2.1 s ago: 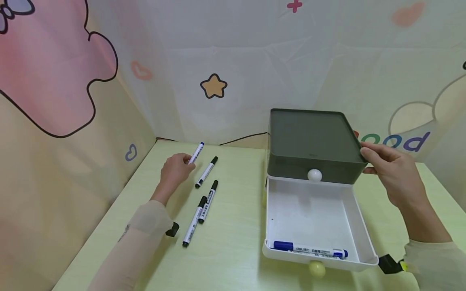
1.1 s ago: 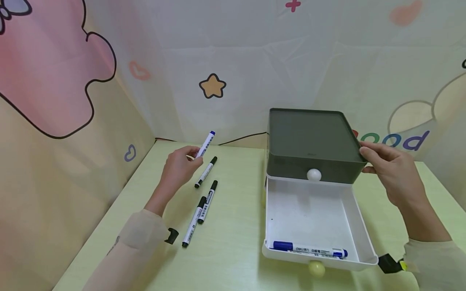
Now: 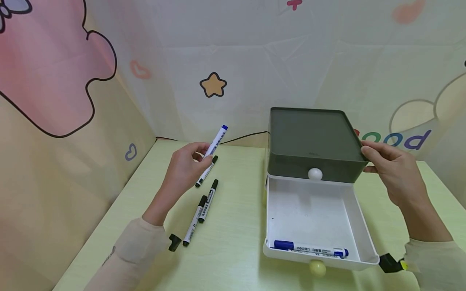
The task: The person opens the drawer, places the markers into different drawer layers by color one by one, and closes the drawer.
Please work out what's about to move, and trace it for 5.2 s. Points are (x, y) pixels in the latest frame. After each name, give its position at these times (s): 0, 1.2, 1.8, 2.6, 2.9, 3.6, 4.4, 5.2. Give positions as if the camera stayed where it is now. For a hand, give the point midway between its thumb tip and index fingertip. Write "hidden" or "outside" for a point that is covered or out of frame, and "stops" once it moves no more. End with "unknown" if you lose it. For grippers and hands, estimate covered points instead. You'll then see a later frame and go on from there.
white marker with blue cap: (213, 145) (230, 149) (253, 157) (277, 168) (288, 174) (311, 190) (317, 202) (320, 214)
left hand: (215, 154) (231, 156) (251, 164) (270, 176) (280, 182) (298, 194) (305, 204) (309, 214)

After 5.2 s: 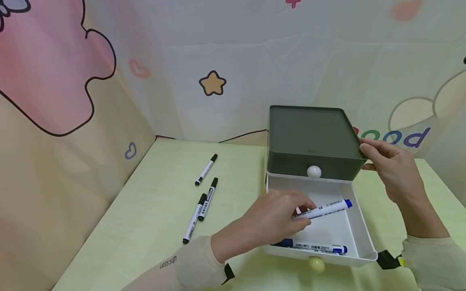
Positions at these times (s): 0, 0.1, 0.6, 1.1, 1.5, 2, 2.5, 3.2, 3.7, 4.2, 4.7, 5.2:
white marker with blue cap: (319, 212) (318, 213) (316, 217) (316, 219) (309, 236) stops
left hand: (308, 211) (308, 212) (307, 215) (306, 216) (306, 216) (300, 204) (286, 191) (265, 182) (263, 193) (276, 221) (296, 249) (309, 263)

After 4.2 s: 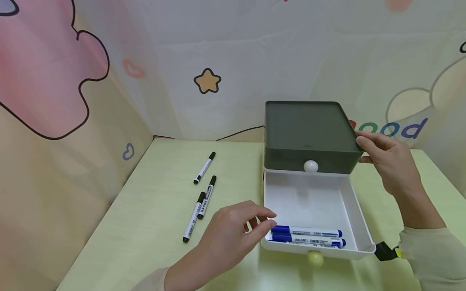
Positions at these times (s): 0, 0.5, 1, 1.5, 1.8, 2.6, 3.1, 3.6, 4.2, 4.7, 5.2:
white marker with blue cap: (307, 231) (307, 231) (307, 231) (307, 231) (307, 231) (307, 231) (307, 226) (306, 219) (304, 209) (303, 201) (303, 196)
white drawer with yellow-green knob: (312, 212) (312, 212) (312, 212) (312, 212) (312, 212) (312, 212) (313, 209) (312, 204) (311, 198) (310, 194) (309, 191)
left hand: (274, 217) (294, 244) (308, 257) (314, 253) (317, 254) (317, 251) (319, 245) (318, 237) (313, 223) (311, 215) (311, 208)

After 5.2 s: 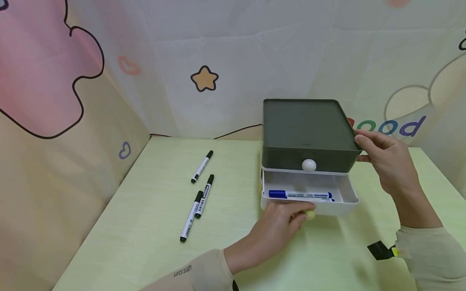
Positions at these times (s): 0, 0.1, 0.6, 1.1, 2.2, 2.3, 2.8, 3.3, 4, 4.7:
white marker with blue cap: (301, 195) (300, 193) (298, 187) (297, 182) hidden hidden hidden hidden hidden hidden
white drawer with yellow-green knob: (307, 190) (307, 189) (306, 187) (305, 184) (303, 178) stops
left hand: (309, 207) (308, 205) (305, 198) (303, 192) (302, 181) (302, 181) (302, 181) (299, 182) (292, 192) (296, 194)

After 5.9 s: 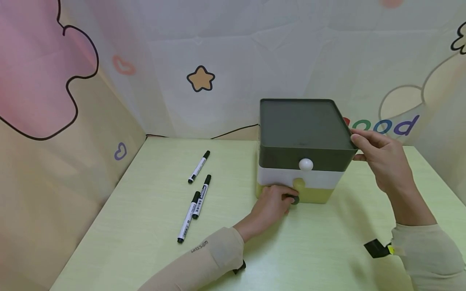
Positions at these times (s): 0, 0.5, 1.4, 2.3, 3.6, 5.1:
yellow-green drawer with dark knob: (297, 195) (297, 198) (297, 203) (298, 211) (299, 222) (300, 226)
left hand: (294, 194) (295, 196) (295, 210) (298, 225) (299, 248) (300, 262)

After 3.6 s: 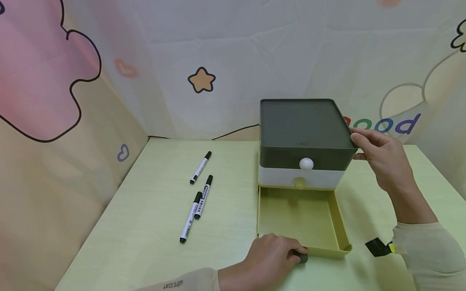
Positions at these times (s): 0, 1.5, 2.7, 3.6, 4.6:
left hand: (301, 248) (301, 261) (262, 221) (223, 194) (202, 192)

